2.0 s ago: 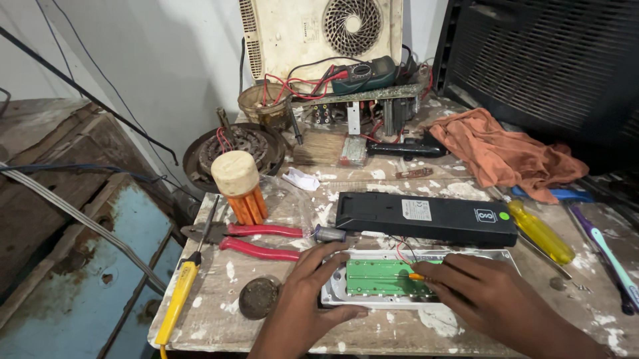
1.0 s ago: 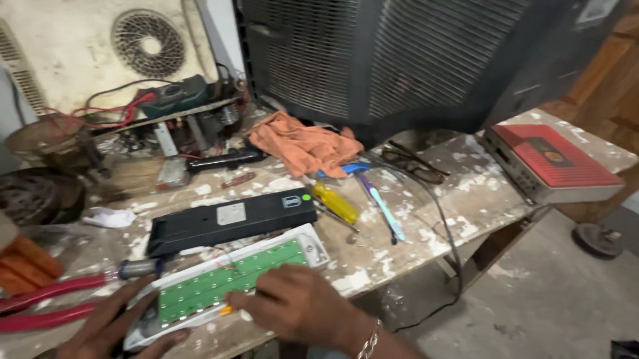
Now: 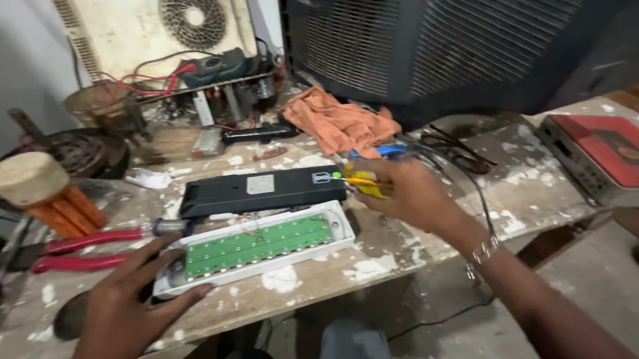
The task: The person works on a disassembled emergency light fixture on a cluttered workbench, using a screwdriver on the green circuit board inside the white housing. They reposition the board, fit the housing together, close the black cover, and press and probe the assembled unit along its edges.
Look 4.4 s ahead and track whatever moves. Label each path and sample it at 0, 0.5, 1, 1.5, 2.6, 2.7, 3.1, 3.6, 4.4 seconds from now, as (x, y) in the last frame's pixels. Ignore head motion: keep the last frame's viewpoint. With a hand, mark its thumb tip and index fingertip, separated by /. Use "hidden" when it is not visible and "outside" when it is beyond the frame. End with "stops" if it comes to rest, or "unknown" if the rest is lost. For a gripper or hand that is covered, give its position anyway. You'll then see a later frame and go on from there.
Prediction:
black plastic light cover: (264, 190) (267, 190) (269, 190) (270, 191) (263, 184) (262, 185) (260, 178) (266, 196) (248, 210)
white light housing with green circuit board: (258, 248) (266, 247) (272, 245) stops
small orange precision screwdriver: (363, 182) (336, 167) (340, 168) (331, 169) (331, 164) (331, 164) (331, 159) (342, 171) (309, 156)
left hand: (201, 291)/(180, 253) (217, 286)/(189, 243) (229, 286)/(195, 239) (233, 286)/(200, 239) (231, 216)/(227, 190) (229, 217)/(226, 191) (223, 212)/(220, 182) (222, 228)/(209, 175) (213, 276)/(193, 224)
right hand: (362, 199)/(356, 167) (348, 199)/(338, 171) (347, 197)/(335, 166) (338, 202)/(326, 164) (336, 197)/(336, 178) (337, 197)/(340, 180) (337, 194)/(325, 173) (350, 214)/(337, 174) (330, 195)/(298, 166)

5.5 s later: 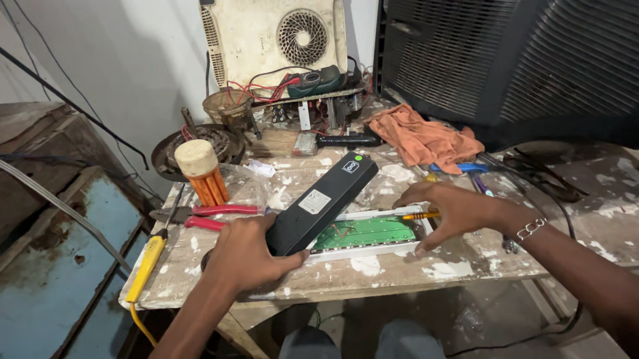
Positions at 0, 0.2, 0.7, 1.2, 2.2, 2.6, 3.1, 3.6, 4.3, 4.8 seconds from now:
black plastic light cover: (319, 205) (321, 208) (345, 208) (349, 207) (334, 188) (332, 186) (337, 204) (347, 216) (354, 211) (361, 212)
white light housing with green circuit board: (356, 236) (357, 236) (357, 251) stops
small orange precision screwdriver: (419, 215) (419, 217) (399, 186) (393, 186) (360, 180) (366, 220) (375, 222) (389, 208) (395, 177) (419, 177)
left hand: (301, 258)/(275, 234) (300, 259)/(276, 233) (304, 252)/(290, 204) (302, 245)/(295, 194) (345, 238)/(304, 238) (347, 238)/(306, 232) (375, 252)/(318, 240) (323, 254)/(340, 171) (331, 241)/(334, 210) (342, 240)/(328, 205)
right hand: (421, 253)/(395, 206) (419, 254)/(394, 207) (405, 219)/(370, 163) (403, 223)/(376, 181) (353, 185)/(356, 187) (335, 228)/(351, 251) (348, 237)/(362, 249) (378, 228)/(395, 234) (403, 187)/(403, 179) (427, 216)/(412, 175)

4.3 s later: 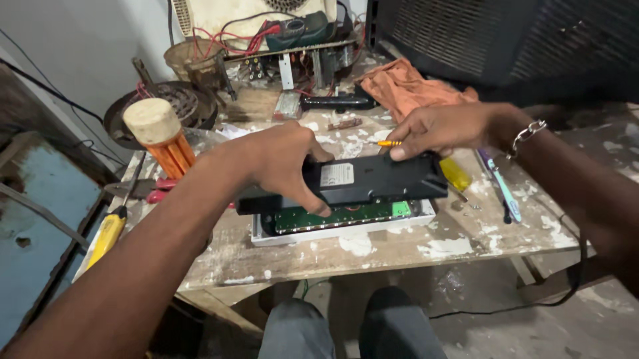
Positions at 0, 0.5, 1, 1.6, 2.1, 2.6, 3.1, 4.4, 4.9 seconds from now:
black plastic light cover: (342, 182) (350, 183) (354, 196) (353, 196) (350, 199) (348, 198) (348, 195) stops
white light housing with green circuit board: (343, 221) (343, 221) (343, 221) (343, 221) (343, 221) (343, 221) (343, 221) (354, 259) (353, 250)
small orange precision screwdriver: (388, 144) (415, 144) (412, 165) (411, 165) (409, 168) (407, 168) (407, 168) (430, 177) (437, 177)
left hand: (317, 217)/(320, 182) (330, 215)/(314, 175) (332, 221)/(323, 183) (332, 226)/(324, 184) (329, 230)/(321, 185) (328, 232)/(321, 183) (331, 228)/(320, 189) (322, 235)/(308, 169) (320, 231)/(305, 171)
right hand: (397, 155)/(396, 147) (422, 187)/(406, 141) (416, 220)/(395, 171) (414, 217)/(397, 171) (415, 219)/(394, 172) (411, 216)/(396, 170) (413, 214)/(394, 172) (403, 214)/(404, 161) (414, 218)/(421, 157)

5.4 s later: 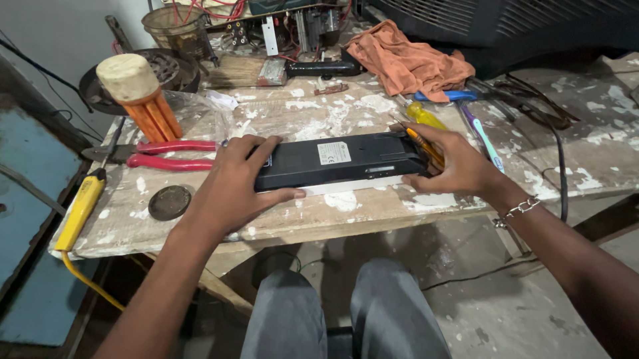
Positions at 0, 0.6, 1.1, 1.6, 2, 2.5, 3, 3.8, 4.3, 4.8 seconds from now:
black plastic light cover: (335, 161) (330, 159) (328, 160) (327, 160) (328, 160) (328, 160) (328, 162) (322, 162) stops
white light housing with green circuit board: (335, 186) (332, 186) (330, 187) (330, 187) (330, 187) (330, 188) (329, 188) (338, 186) (321, 187) (321, 187)
small orange precision screwdriver: (423, 146) (424, 145) (423, 146) (422, 146) (423, 144) (418, 141) (415, 141) (414, 144) (408, 142) (403, 150)
left hand: (299, 198)/(276, 138) (293, 192)/(266, 140) (290, 192)/(263, 142) (290, 191)/(261, 142) (292, 191)/(261, 142) (292, 191)/(260, 145) (296, 193)/(275, 142) (376, 176)/(347, 131) (367, 190)/(343, 127) (364, 188)/(338, 133)
right hand: (408, 187)/(402, 129) (404, 182)/(406, 125) (401, 187)/(403, 129) (399, 185)/(400, 130) (400, 187)/(398, 131) (397, 185)/(400, 137) (397, 184)/(400, 140) (393, 185)/(392, 137) (390, 180)/(384, 132) (389, 180)/(393, 133)

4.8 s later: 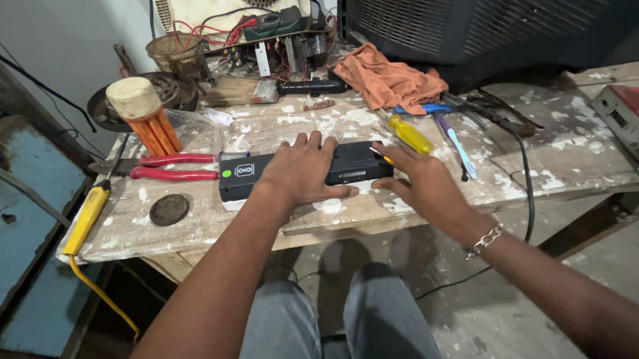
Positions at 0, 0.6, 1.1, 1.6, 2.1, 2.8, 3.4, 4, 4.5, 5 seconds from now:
black plastic light cover: (309, 170) (305, 170) (307, 168) (309, 169) (308, 169) (309, 174) (312, 200) (313, 209) (312, 213) (322, 210)
white light housing with green circuit board: (312, 194) (308, 193) (310, 189) (313, 192) (312, 192) (312, 184) (312, 177) (314, 192) (312, 193) (321, 189)
small orange precision screwdriver: (386, 159) (366, 191) (365, 191) (377, 181) (380, 181) (385, 184) (402, 199) (389, 208) (394, 213) (399, 214)
left hand: (352, 196)/(327, 146) (345, 196)/(331, 141) (348, 188)/(348, 139) (349, 191)/(352, 143) (352, 195)/(339, 150) (348, 198)/(346, 130) (345, 214)/(331, 171) (345, 221)/(338, 171) (352, 215)/(326, 162) (301, 222)/(299, 191)
right hand: (375, 187)/(376, 143) (375, 192)/(350, 158) (375, 187)/(355, 156) (370, 190)/(372, 146) (372, 190)/(370, 143) (376, 191)/(365, 129) (387, 205)/(383, 149) (376, 210)/(376, 168) (380, 217)/(380, 168) (382, 214)/(386, 170)

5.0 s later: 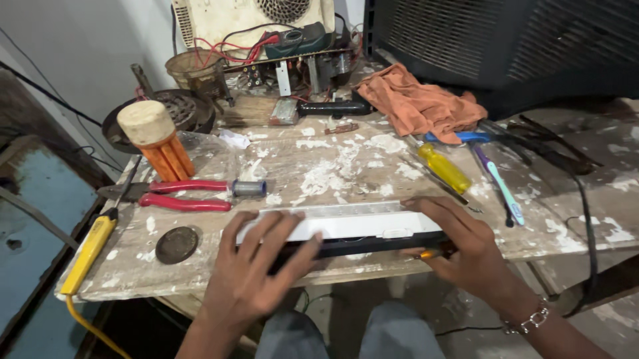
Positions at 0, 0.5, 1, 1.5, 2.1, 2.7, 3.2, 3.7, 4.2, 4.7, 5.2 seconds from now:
small orange precision screwdriver: (427, 254) (431, 255) (430, 253) (430, 250) (450, 230) (401, 223) (397, 224) (398, 223) (401, 224) (392, 222) (384, 221)
left hand: (318, 261)/(317, 228) (345, 269)/(353, 240) (353, 261)/(344, 239) (342, 255)/(347, 233) (315, 252)/(330, 221) stops
right hand: (408, 252)/(414, 204) (416, 250)/(418, 199) (413, 251)/(417, 199) (409, 247)/(413, 199) (437, 256)/(424, 181) (424, 240)/(380, 219) (418, 242)/(379, 221) (420, 241)/(378, 221) (414, 240)/(380, 222) (423, 244)/(397, 222) (425, 229)/(396, 212)

